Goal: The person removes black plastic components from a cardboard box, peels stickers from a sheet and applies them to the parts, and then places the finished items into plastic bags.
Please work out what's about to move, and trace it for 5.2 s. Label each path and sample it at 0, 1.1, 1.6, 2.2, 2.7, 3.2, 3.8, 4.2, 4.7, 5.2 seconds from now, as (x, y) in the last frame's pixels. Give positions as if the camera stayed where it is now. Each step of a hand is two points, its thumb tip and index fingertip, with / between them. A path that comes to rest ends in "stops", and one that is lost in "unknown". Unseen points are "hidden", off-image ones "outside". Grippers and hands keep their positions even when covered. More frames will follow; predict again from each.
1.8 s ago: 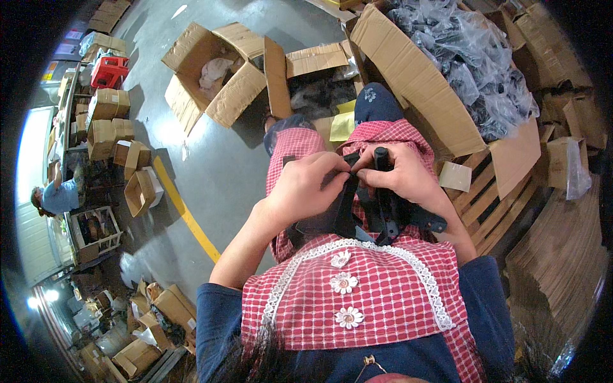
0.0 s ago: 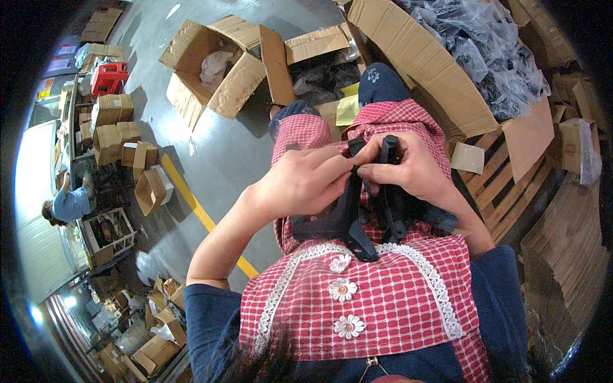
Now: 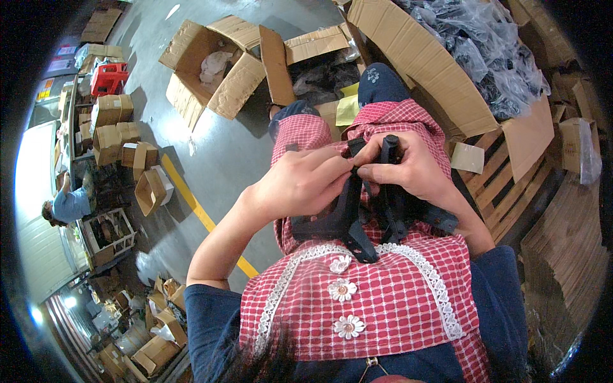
pair of black furniture legs: (340, 213) (346, 228) (351, 213) (350, 212) (349, 205) (345, 198) stops
black furniture leg: (393, 194) (399, 205) (408, 197) (408, 198) (412, 194) (413, 193) (412, 189) (414, 187) (407, 188) (405, 188)
left hand: (340, 180)/(350, 164) (347, 189)/(354, 177) (353, 175)/(351, 160) (358, 197)/(368, 189) (351, 187)/(368, 173) (348, 184)/(366, 174) (354, 181)/(374, 173) stops
right hand: (364, 174)/(363, 170) (372, 180)/(373, 177) (381, 173)/(379, 164) (384, 165)/(380, 160) (443, 111)/(381, 124) (437, 111)/(378, 123) (402, 161)/(387, 133) (406, 156)/(392, 131) (400, 156)/(388, 131) (399, 158)/(384, 136)

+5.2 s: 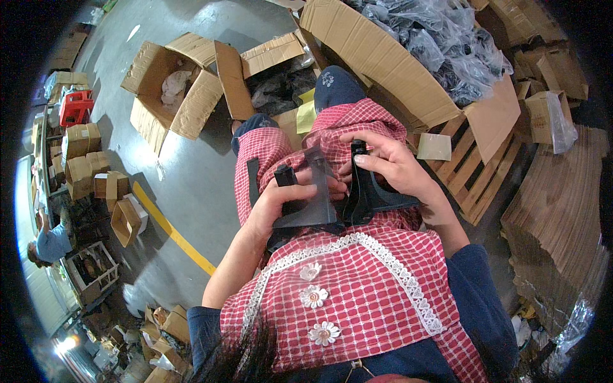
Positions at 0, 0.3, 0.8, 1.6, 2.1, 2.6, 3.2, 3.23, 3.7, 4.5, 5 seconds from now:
pair of black furniture legs: (308, 203) (308, 203) (311, 202) (314, 205) (314, 204) (316, 202) (333, 212) (332, 213) (332, 211) (335, 215) (338, 215)
black furniture leg: (369, 189) (369, 188) (377, 196) (390, 197) stops
left hand: (314, 186)/(335, 182) (315, 187)/(336, 181) (317, 189)/(337, 184) (320, 193)/(341, 188) (320, 191)/(342, 187) (320, 187)/(338, 180) (353, 201)/(368, 204) (352, 200)/(365, 205) (353, 197)/(363, 205) (356, 200)/(372, 203) (360, 201)/(369, 204)
right hand: (358, 159)/(341, 139) (358, 159)/(341, 142) (387, 162)/(385, 147) (395, 166)/(390, 150) (385, 162)/(376, 146) (390, 163)/(384, 151) (389, 164)/(380, 151) (389, 165)/(379, 152) (392, 166)/(378, 154) (385, 173)/(381, 162) (385, 167)/(379, 159)

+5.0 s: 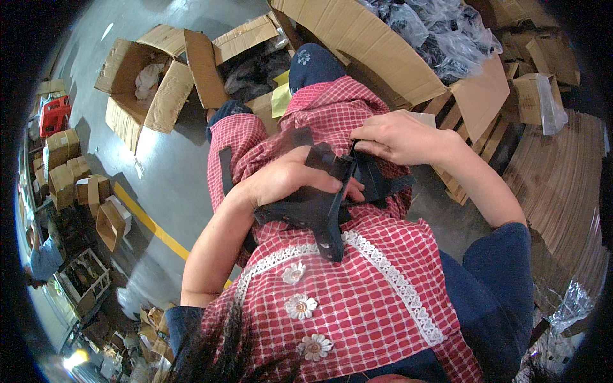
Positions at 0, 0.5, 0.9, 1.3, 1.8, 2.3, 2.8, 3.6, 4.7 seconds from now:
pair of black furniture legs: (316, 205) (318, 206) (321, 205) (315, 211) (306, 213) (302, 212) (300, 211) (303, 201) (296, 199)
black furniture leg: (373, 177) (374, 177) (375, 175) (371, 175) (373, 183) (373, 185) (380, 188) (361, 182) (393, 173)
black furniture leg: hidden hidden hidden hidden (352, 205) (353, 205) (357, 200) (341, 177) (335, 178)
left hand: (340, 188)/(351, 191) (340, 189)/(356, 187) (342, 189)/(356, 187) (337, 198)/(349, 197) (330, 200)/(336, 203) (327, 199)/(332, 202) (320, 195)/(328, 200) (322, 179)/(332, 185) (312, 175)/(322, 183)
right hand: (367, 149)/(360, 140) (370, 154)/(353, 140) (361, 149)/(352, 138) (364, 162)/(353, 132) (374, 170)/(368, 130) (376, 166)/(372, 134) (384, 164)/(385, 138) (370, 159)/(360, 130) (417, 140)/(388, 113)

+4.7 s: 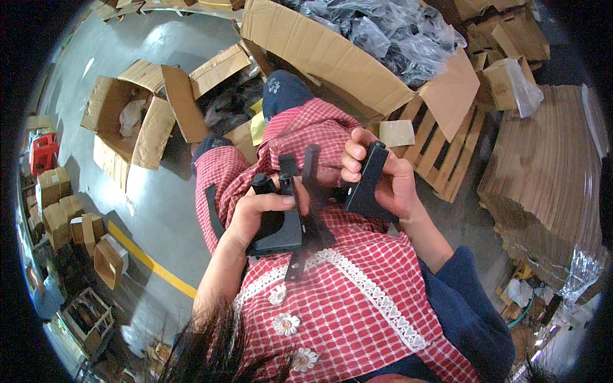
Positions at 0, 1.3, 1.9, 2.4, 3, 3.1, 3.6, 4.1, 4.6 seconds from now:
pair of black furniture legs: (279, 224) (290, 222) (296, 217) (295, 207) (288, 207) (287, 207) (294, 202) stops
black furniture leg: (367, 187) (330, 186) (322, 179) (322, 167) (372, 169) (366, 184) (343, 181) (348, 180) (352, 179)
black furniture leg: (312, 199) (307, 176) (300, 169) (319, 203) (315, 203) (315, 204) (324, 201) (331, 205) (329, 199)
left hand: (290, 200)/(302, 206) (303, 196)/(314, 193) (309, 192)/(319, 180) (298, 173)/(311, 163) (293, 168)/(313, 169) (293, 166)/(313, 168) (304, 179)/(308, 175) (311, 202)/(314, 194) (313, 181)/(317, 179)
right hand: (385, 151)/(354, 130) (336, 158)/(325, 126) (312, 148)/(301, 132) (296, 141)/(295, 135) (347, 108)/(341, 114) (339, 124)/(332, 132) (298, 161)/(295, 146) (298, 167)/(299, 162) (309, 151)/(304, 146)

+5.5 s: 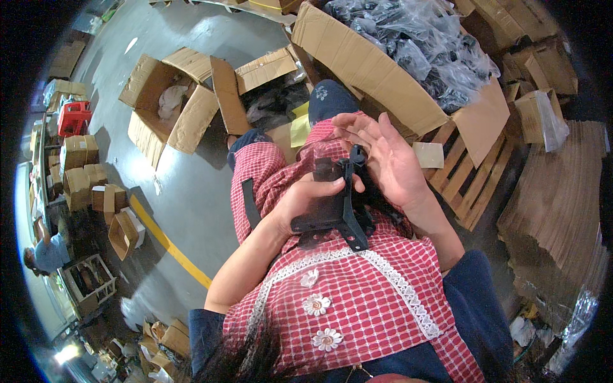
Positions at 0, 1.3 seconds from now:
pair of black furniture legs: (330, 206) (318, 201)
black furniture leg: (370, 190) (375, 202)
left hand: (343, 177)/(356, 179) (316, 164)/(337, 169)
right hand: (388, 111)/(343, 120) (373, 221)/(368, 190)

